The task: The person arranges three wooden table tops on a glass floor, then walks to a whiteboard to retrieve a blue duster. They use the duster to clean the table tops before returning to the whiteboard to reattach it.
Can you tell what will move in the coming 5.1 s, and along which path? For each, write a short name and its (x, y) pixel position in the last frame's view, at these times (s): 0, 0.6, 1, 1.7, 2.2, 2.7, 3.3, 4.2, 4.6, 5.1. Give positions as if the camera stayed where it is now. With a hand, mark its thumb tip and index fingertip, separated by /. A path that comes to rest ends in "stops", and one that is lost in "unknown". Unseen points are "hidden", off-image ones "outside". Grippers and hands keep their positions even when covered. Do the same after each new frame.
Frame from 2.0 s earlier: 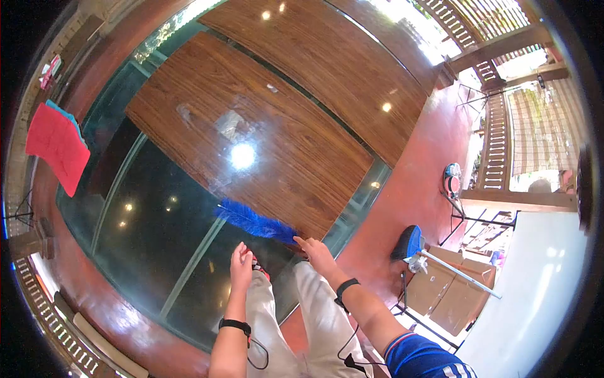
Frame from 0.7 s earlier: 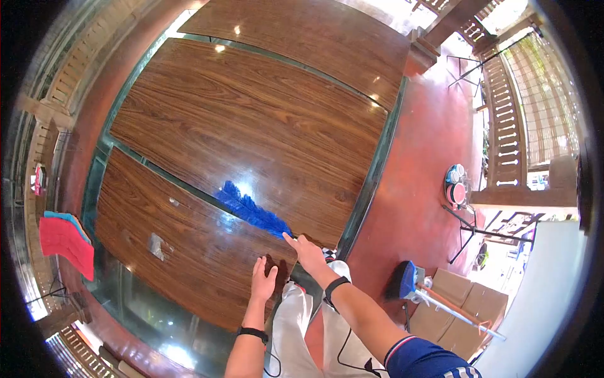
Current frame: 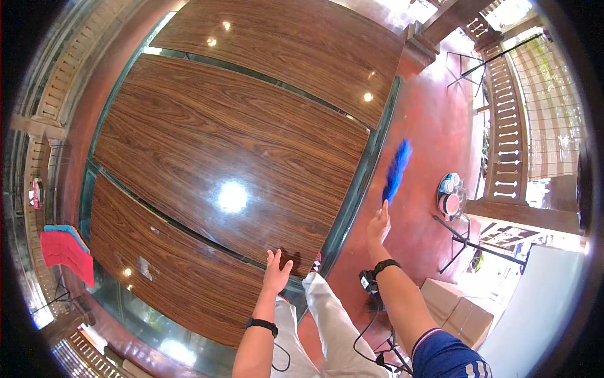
blue feather duster: (396, 174) (331, 151) (386, 184) (204, 210) (360, 266) (160, 322) (93, 368) (33, 274) (24, 232) (22, 186)
left hand: (292, 262)/(277, 249) (280, 276)/(269, 265) (270, 291)/(260, 278) (206, 338)/(204, 332) (220, 311)/(219, 299) (147, 348)/(146, 337) (100, 372)/(93, 365) (34, 279)/(32, 274) (29, 235)/(30, 231) (19, 178)/(21, 173)
right hand: (378, 212)/(383, 198) (345, 201)/(343, 183) (373, 225)/(380, 211) (234, 254)/(230, 238) (346, 282)/(349, 277) (190, 353)/(186, 342) (102, 374)/(97, 370) (38, 278)/(37, 270) (29, 243)/(32, 238) (25, 208)/(30, 210)

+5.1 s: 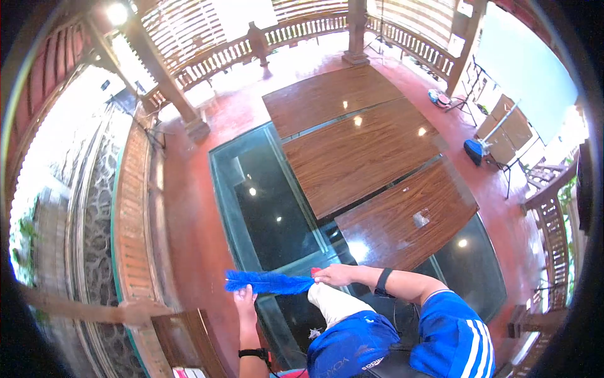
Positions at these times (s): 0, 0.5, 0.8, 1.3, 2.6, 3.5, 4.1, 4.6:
blue feather duster: (272, 283) (255, 215) (270, 205) (339, 147) (355, 149) (349, 126) (305, 164) (316, 132)
left hand: (249, 286)/(244, 282) (233, 220)/(232, 216) (240, 169)/(244, 167) (288, 155)/(291, 158) (307, 179)/(303, 180) (303, 185)/(302, 181) (293, 184)/(294, 186) (275, 201)/(276, 203)
right hand: (317, 280)/(319, 283) (292, 218)/(297, 221) (294, 200)/(299, 203) (349, 171)/(351, 166) (354, 175)/(357, 165) (353, 145)/(355, 138) (321, 183)/(317, 175) (324, 152)/(324, 143)

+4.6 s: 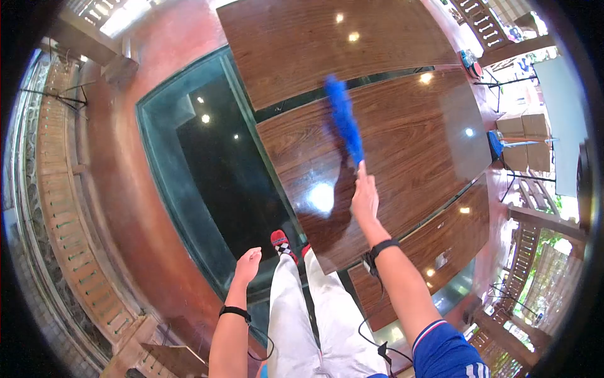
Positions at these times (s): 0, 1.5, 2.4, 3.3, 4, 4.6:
blue feather duster: (347, 125) (353, 221) (423, 213) (306, 327) (180, 357) (74, 222)
left hand: (259, 253)/(259, 249) (302, 285)/(297, 276) (319, 278)/(308, 270) (287, 328)/(286, 311) (179, 355)/(172, 340) (79, 235)/(83, 220)
right hand: (360, 182)/(365, 162) (373, 266)/(370, 251) (412, 255)/(419, 242) (338, 328)/(330, 319) (207, 377)/(202, 358) (68, 205)/(88, 193)

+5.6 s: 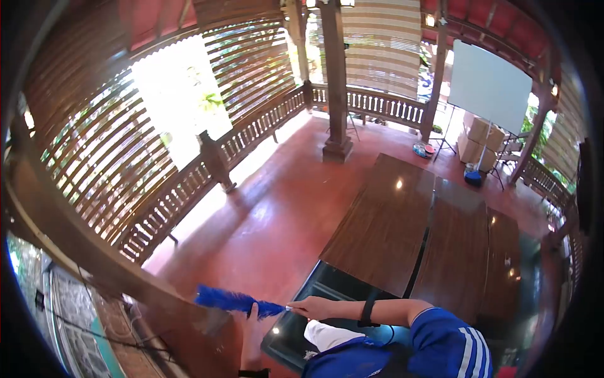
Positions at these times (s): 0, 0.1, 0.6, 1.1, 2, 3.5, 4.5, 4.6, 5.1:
blue feather duster: (243, 303) (237, 285) (233, 229) (310, 215) (401, 280) (322, 243) (366, 265) (360, 262) (308, 240)
left hand: (252, 304)/(251, 301) (247, 289)/(246, 286) (240, 233)/(242, 234) (248, 223)/(249, 226) (312, 251)/(314, 249) (308, 252)/(306, 255) (325, 253)/(325, 255) (326, 252)/(325, 253) (309, 218)/(311, 220)
right hand: (293, 311)/(285, 304) (285, 297)/(279, 291) (265, 241)/(264, 240) (313, 235)/(316, 239) (383, 295)/(386, 298) (324, 268)/(325, 267) (349, 283)/(348, 286) (343, 281)/(343, 283) (305, 252)/(304, 255)

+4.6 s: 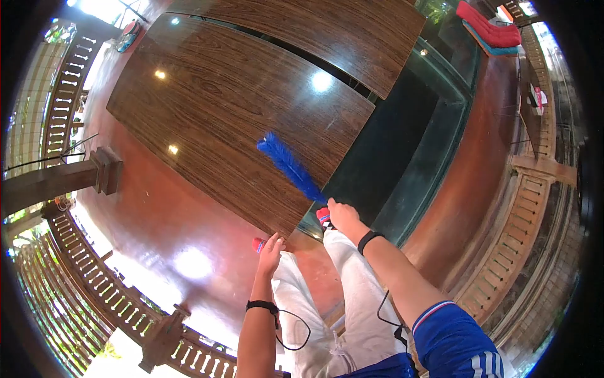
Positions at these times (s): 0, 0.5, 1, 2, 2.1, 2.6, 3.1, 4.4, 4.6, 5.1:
blue feather duster: (294, 171) (255, 262) (181, 307) (100, 209) (96, 200) (123, 131) (123, 106) (241, 177) (255, 190) (289, 232)
left hand: (280, 240)/(277, 234) (216, 265)/(216, 256) (177, 313)/(179, 308) (94, 209)/(97, 206) (90, 195)/(93, 192) (98, 152)/(101, 143) (121, 144)/(127, 131) (142, 167)/(150, 157) (150, 176)/(159, 166) (165, 185)/(174, 176)
right hand: (333, 208)/(335, 207) (279, 270)/(283, 270) (189, 303)/(196, 296) (101, 215)/(116, 213) (97, 209)/(112, 208) (119, 176)/(128, 178) (124, 134)/(131, 138) (213, 212)/(215, 217) (225, 224)/(230, 227) (253, 255)/(264, 254)

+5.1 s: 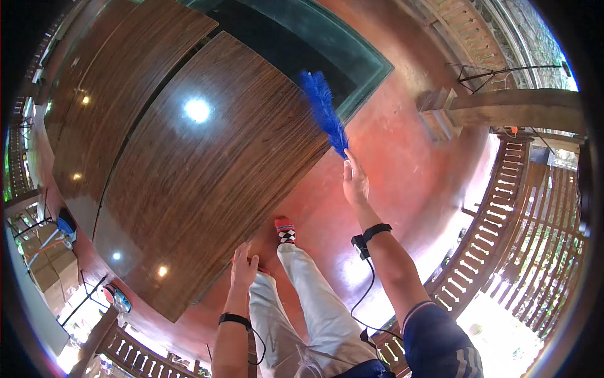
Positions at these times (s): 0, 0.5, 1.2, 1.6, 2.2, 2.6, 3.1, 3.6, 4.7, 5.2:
blue feather duster: (327, 116) (221, 226) (324, 124) (325, 134) (188, 222) (156, 260) (154, 318) (142, 217) (160, 319) (163, 317)
left hand: (255, 257)/(249, 245) (245, 264)/(236, 253) (267, 251)/(260, 239) (228, 275)/(218, 263) (181, 330)/(177, 324) (176, 321)/(169, 315) (172, 321)/(165, 316) (168, 320)/(165, 315) (178, 326)/(181, 323) (176, 332)/(177, 330)
right hand: (348, 162)/(348, 149) (276, 239)/(255, 232) (343, 174)/(343, 158) (328, 187)/(335, 171) (204, 263)/(201, 249) (184, 291)/(176, 280) (176, 325)/(169, 319) (165, 248)/(165, 234) (173, 316)/(169, 315) (176, 305)/(167, 307)

